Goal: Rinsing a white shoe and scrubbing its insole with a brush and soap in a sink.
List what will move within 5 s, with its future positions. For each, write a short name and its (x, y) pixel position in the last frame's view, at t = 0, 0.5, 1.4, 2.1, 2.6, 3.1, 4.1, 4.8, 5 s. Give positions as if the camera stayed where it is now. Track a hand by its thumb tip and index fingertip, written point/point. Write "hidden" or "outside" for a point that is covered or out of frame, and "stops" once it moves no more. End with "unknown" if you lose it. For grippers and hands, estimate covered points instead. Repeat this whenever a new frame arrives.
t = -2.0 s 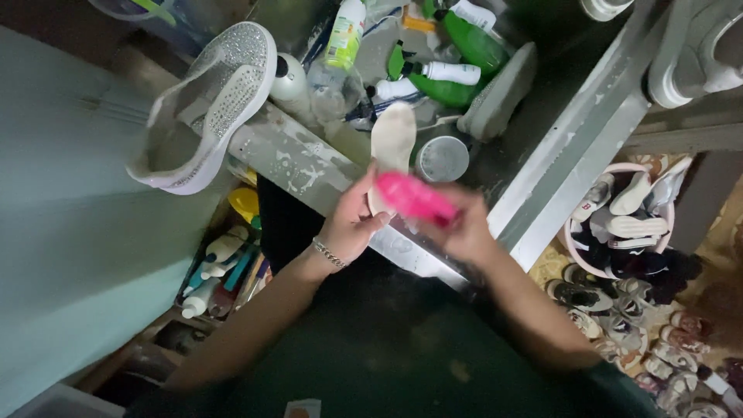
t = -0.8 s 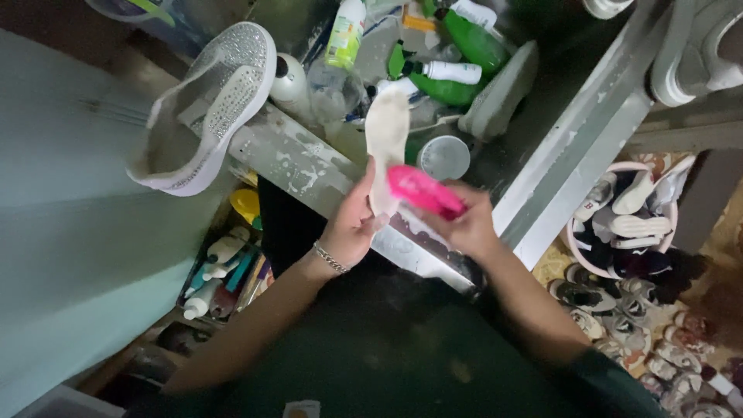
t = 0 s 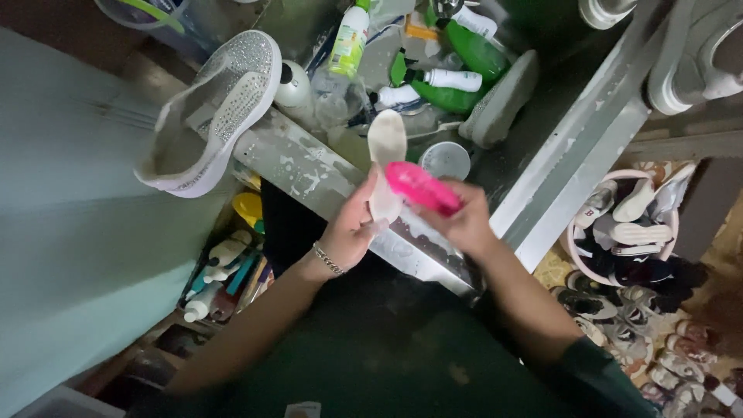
white shoe insole: (384, 165) (386, 168) (404, 166) (399, 186) (398, 188) (397, 187) (380, 219) (378, 226) (372, 232)
pink scrub brush: (421, 188) (428, 184) (397, 227) (404, 226) (403, 228) (411, 219) (414, 202) (429, 209) (407, 233)
left hand: (384, 221)/(376, 169) (391, 221)/(386, 167) (383, 226)/(378, 174) (389, 243)/(384, 186) (387, 249)/(382, 188) (385, 249)/(377, 190) (356, 239)/(359, 215) (357, 260)/(352, 236) (352, 262)/(349, 239)
right hand: (412, 220)/(418, 207) (414, 214)/(421, 205) (399, 240)/(405, 228) (403, 245)/(411, 229) (398, 249)/(407, 237) (405, 243)/(414, 234) (398, 229)/(409, 223) (403, 235)/(414, 220) (402, 254)/(410, 238)

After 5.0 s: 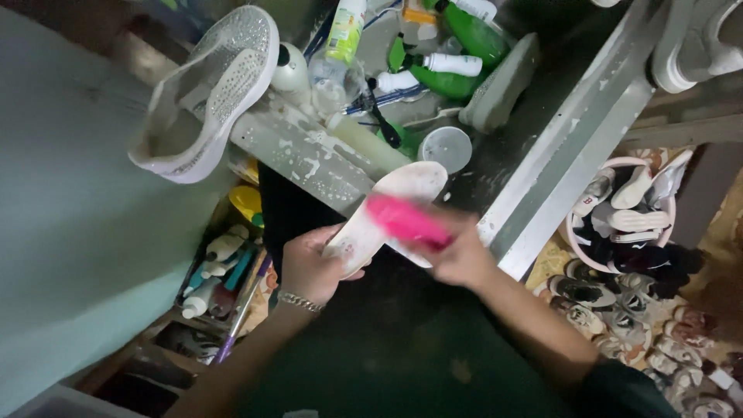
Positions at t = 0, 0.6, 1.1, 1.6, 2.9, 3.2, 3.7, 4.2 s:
white shoe insole: (374, 221) (376, 167) (370, 191) (344, 175) (387, 151) stops
pink scrub brush: (409, 221) (445, 164) (432, 155) (437, 150) (412, 205) (432, 177) (414, 192) (410, 203)
left hand: (354, 251)/(350, 229) (377, 217)/(361, 200) (334, 161)/(325, 146) (335, 230)/(332, 199) (383, 204)/(369, 155) (389, 206)/(376, 152) (384, 207)/(374, 154) (383, 209)/(373, 153)
right hand: (404, 242)/(413, 226) (422, 177)/(443, 164) (425, 191)/(429, 162) (438, 157)/(446, 147) (411, 227)/(413, 205) (429, 205)/(431, 181) (410, 206)/(418, 190) (408, 218)/(413, 196)

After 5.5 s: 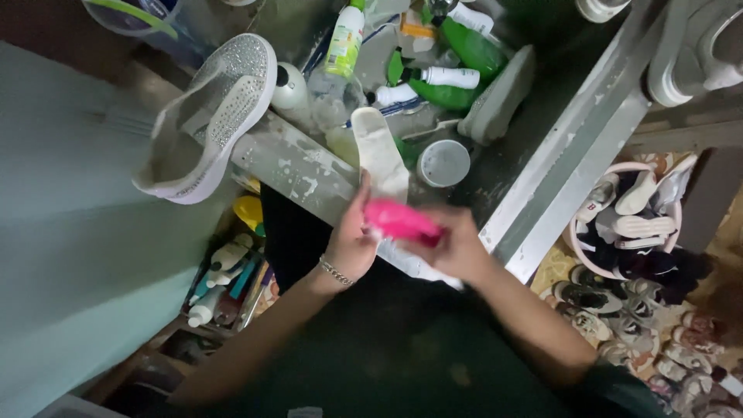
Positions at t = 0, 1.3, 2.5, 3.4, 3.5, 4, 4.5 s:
white shoe insole: (383, 171) (393, 182) (398, 190) (385, 216) (395, 189) stops
pink scrub brush: (403, 222) (407, 208) (396, 223) (414, 189) (400, 215) stops
left hand: (384, 236)/(366, 177) (375, 236)/(373, 179) (384, 234)/(382, 211) stops
right hand: (397, 239)/(404, 225) (400, 233)/(404, 218) (399, 233)/(403, 219) (403, 218)/(408, 204) (397, 227)/(402, 213) (401, 225)/(405, 213) (399, 230)/(403, 217)

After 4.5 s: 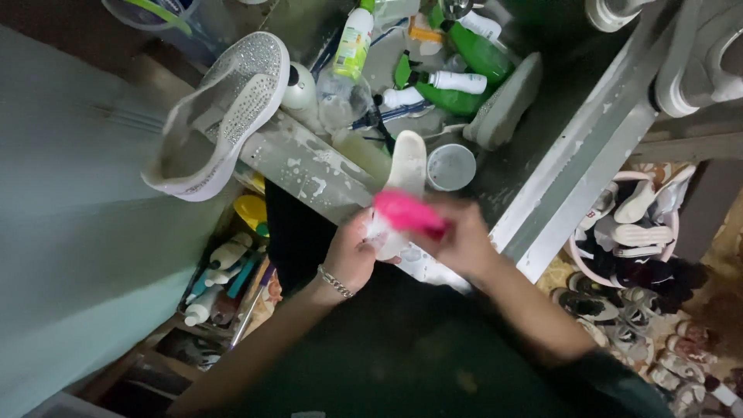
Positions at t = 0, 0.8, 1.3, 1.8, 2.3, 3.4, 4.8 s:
white shoe insole: (403, 186) (405, 187) (397, 183) (389, 196) (392, 191) (396, 185) (394, 181)
pink scrub brush: (410, 214) (412, 216) (420, 205) (426, 199) (432, 195) (417, 233) (426, 214)
left hand: (385, 230)/(389, 209) (392, 228)/(389, 217) (392, 229)/(387, 208) (391, 223)/(377, 193) (385, 232)/(382, 191) (379, 243)/(370, 180) (379, 241)/(375, 179)
right hand: (406, 231)/(410, 217) (404, 232)/(411, 219) (412, 224)/(418, 215) (414, 229)/(422, 221) (416, 224)/(424, 213) (414, 248)/(419, 230) (412, 243)/(418, 224)

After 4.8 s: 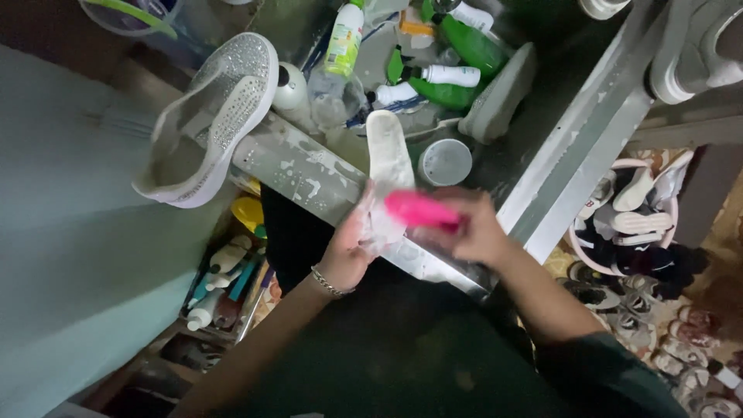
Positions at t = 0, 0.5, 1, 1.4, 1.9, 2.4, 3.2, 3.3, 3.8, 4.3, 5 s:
white shoe insole: (390, 179) (389, 172) (400, 153) (395, 201) (402, 185) (384, 178) (386, 169) (391, 168) (374, 166) (367, 158) (384, 165)
pink scrub brush: (423, 211) (413, 206) (447, 171) (454, 190) (509, 151) (418, 193) (415, 187) (393, 212) (411, 163) (402, 180) (411, 191)
left hand: (376, 239)/(370, 177) (386, 238)/(372, 176) (408, 231)/(377, 166) (392, 164)/(362, 138) (345, 188)/(342, 160) (377, 219)/(375, 188) (375, 220)/(377, 189) (373, 221)/(374, 189) (365, 217)/(358, 189) (367, 213)/(355, 175) (375, 219)/(374, 178)
right hand: (409, 240)/(415, 222) (409, 226)/(414, 210) (410, 205)/(436, 176) (428, 237)/(446, 190) (477, 192)/(510, 155) (406, 225)/(416, 207) (405, 228)/(410, 204) (395, 231)/(400, 206) (401, 186)/(426, 123) (409, 232)/(392, 154) (398, 218)/(412, 180)

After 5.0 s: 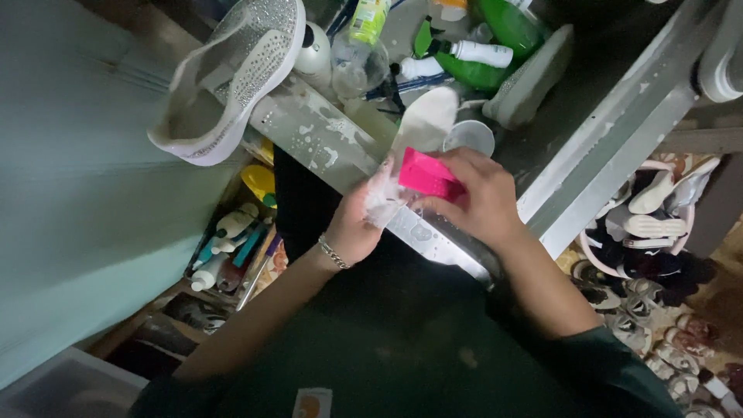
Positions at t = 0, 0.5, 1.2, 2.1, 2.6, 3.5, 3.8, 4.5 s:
white shoe insole: (406, 145) (407, 149) (413, 149) (406, 151) (412, 155) (373, 127) (389, 117) (391, 125)
pink scrub brush: (430, 175) (413, 199) (413, 203) (433, 181) (423, 206) (469, 93) (443, 84) (443, 84)
small white spray bottle: (482, 53) (482, 53) (482, 53) (482, 53) (482, 53) (482, 53) (479, 53) (522, 66)
left hand: (391, 200)/(394, 158) (395, 207)/(398, 169) (389, 210)/(393, 171) (402, 208)/(401, 175) (387, 211)/(398, 169) (360, 192)/(351, 162) (372, 177)/(358, 143) (378, 180)/(368, 152)
right hand: (415, 201)/(433, 163) (398, 214)/(402, 186) (412, 207)/(416, 191) (415, 200)/(425, 181) (415, 212)/(421, 188) (457, 113)/(470, 107) (481, 71)/(490, 52) (517, 73)/(541, 53)

